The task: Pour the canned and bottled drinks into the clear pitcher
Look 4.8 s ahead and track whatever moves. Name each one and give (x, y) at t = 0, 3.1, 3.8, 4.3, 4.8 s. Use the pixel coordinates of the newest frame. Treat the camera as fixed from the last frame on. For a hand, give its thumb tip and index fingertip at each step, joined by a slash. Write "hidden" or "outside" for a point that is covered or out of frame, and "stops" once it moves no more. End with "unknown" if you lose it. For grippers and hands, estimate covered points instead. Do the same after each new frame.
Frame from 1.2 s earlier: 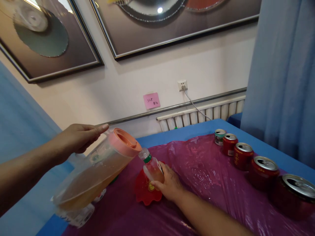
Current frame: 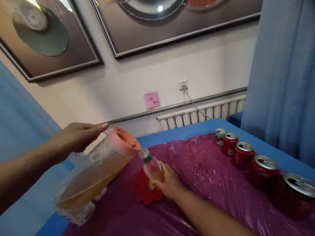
clear pitcher with orange lid: (96, 173) (94, 190) stops
clear bottle with green neck band: (153, 169) (165, 155) (160, 159) (160, 163) (159, 163)
white bottle cap: hidden hidden (142, 141) (144, 147) (140, 152)
right hand: (153, 183)/(157, 161) (163, 164)/(169, 150) (161, 169)/(164, 153) (161, 171)/(163, 155) (160, 170)/(162, 156)

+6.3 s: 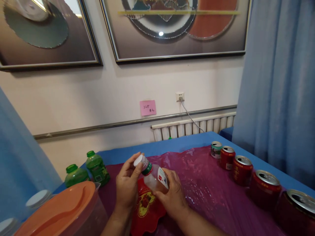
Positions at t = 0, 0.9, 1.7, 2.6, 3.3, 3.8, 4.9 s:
clear bottle with green neck band: (156, 179) (154, 182) (148, 181) (140, 208) (142, 208) (144, 207) (148, 199)
white bottle cap: (139, 161) (147, 153) (150, 156) (126, 172) (129, 173) (136, 179) (141, 170)
left hand: (141, 162)/(138, 155) (156, 170)/(152, 157) (163, 180)/(157, 167) (161, 200)/(164, 187) (162, 204)/(166, 186) (166, 208)/(169, 185) (167, 200)/(169, 179)
right hand: (157, 191)/(161, 170) (153, 194)/(158, 171) (166, 162)/(170, 151) (163, 165)/(157, 156) (162, 168)/(162, 157) (161, 177)/(167, 165) (165, 169)/(170, 158)

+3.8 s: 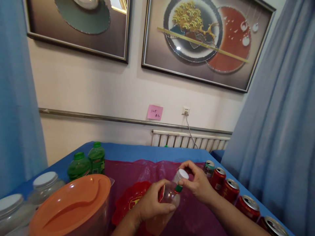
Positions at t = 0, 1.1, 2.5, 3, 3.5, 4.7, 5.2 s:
clear bottle with green neck band: (166, 202) (169, 197) (197, 160) (198, 159) (201, 162) stops
white bottle cap: (183, 175) (183, 170) (201, 147) (202, 146) (205, 149) stops
left hand: (173, 210)/(175, 191) (175, 203)/(175, 185) (172, 189)/(174, 186) (175, 190)/(177, 188) (185, 194)/(186, 193) unknown
right hand: (178, 180)/(179, 172) (181, 174)/(183, 166) (196, 152)/(200, 151) (197, 160)/(199, 156) outside outside outside

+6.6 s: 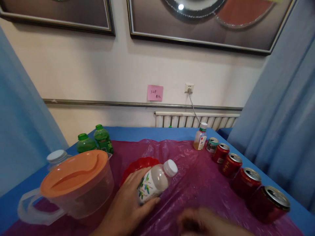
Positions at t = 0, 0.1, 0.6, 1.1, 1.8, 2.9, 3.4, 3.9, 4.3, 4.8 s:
clear bottle with white leaf-print label: (153, 184) (159, 176) (157, 162) (158, 165) stops
white bottle cap: (170, 168) (178, 165) (174, 161) (175, 163) stops
left hand: (154, 196)/(152, 170) (158, 185)/(158, 163) (150, 169)/(158, 156) (151, 171)/(159, 157) stops
right hand: (183, 235)/(181, 231) (182, 181)/(178, 181) (173, 163)/(173, 160) (176, 169)/(175, 160) stops

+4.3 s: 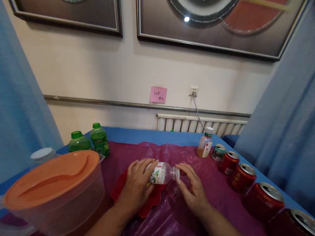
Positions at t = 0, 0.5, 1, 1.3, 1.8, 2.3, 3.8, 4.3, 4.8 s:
clear pitcher with orange lid: (61, 194) (61, 194) (61, 194) (61, 194) (61, 194) (61, 194) (61, 194) (71, 183) (83, 171)
clear bottle with white leaf-print label: (157, 173) (157, 173) (157, 172) (157, 171) (149, 163) (149, 166) (153, 170) (148, 173) (146, 173)
white bottle cap: (177, 173) (177, 173) (179, 171) (181, 170) (178, 176) (179, 184) stops
left hand: (149, 180)/(159, 163) (148, 180)/(159, 163) (149, 179)/(158, 162) (150, 180)/(157, 162) (151, 172)/(143, 155) (152, 172)/(146, 157) outside unknown
right hand: (179, 179)/(176, 168) (178, 178)/(176, 166) (180, 177)/(177, 165) (181, 173)/(180, 164) (179, 176)/(180, 176) (184, 185)/(185, 180) (146, 183)/(155, 166) (143, 191)/(151, 168) (142, 193)/(149, 168)

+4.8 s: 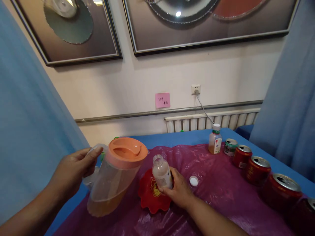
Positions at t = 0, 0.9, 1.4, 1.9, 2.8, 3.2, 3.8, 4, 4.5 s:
clear pitcher with orange lid: (116, 177) (117, 173) (117, 172) (116, 172) stops
left hand: (104, 147)/(91, 165) (122, 135)/(108, 149) (125, 134)/(106, 146) (127, 135)/(108, 144) (129, 135)/(113, 142) (129, 135)/(111, 141) (129, 136)/(109, 140) (131, 135)/(109, 141) (129, 134)/(107, 139)

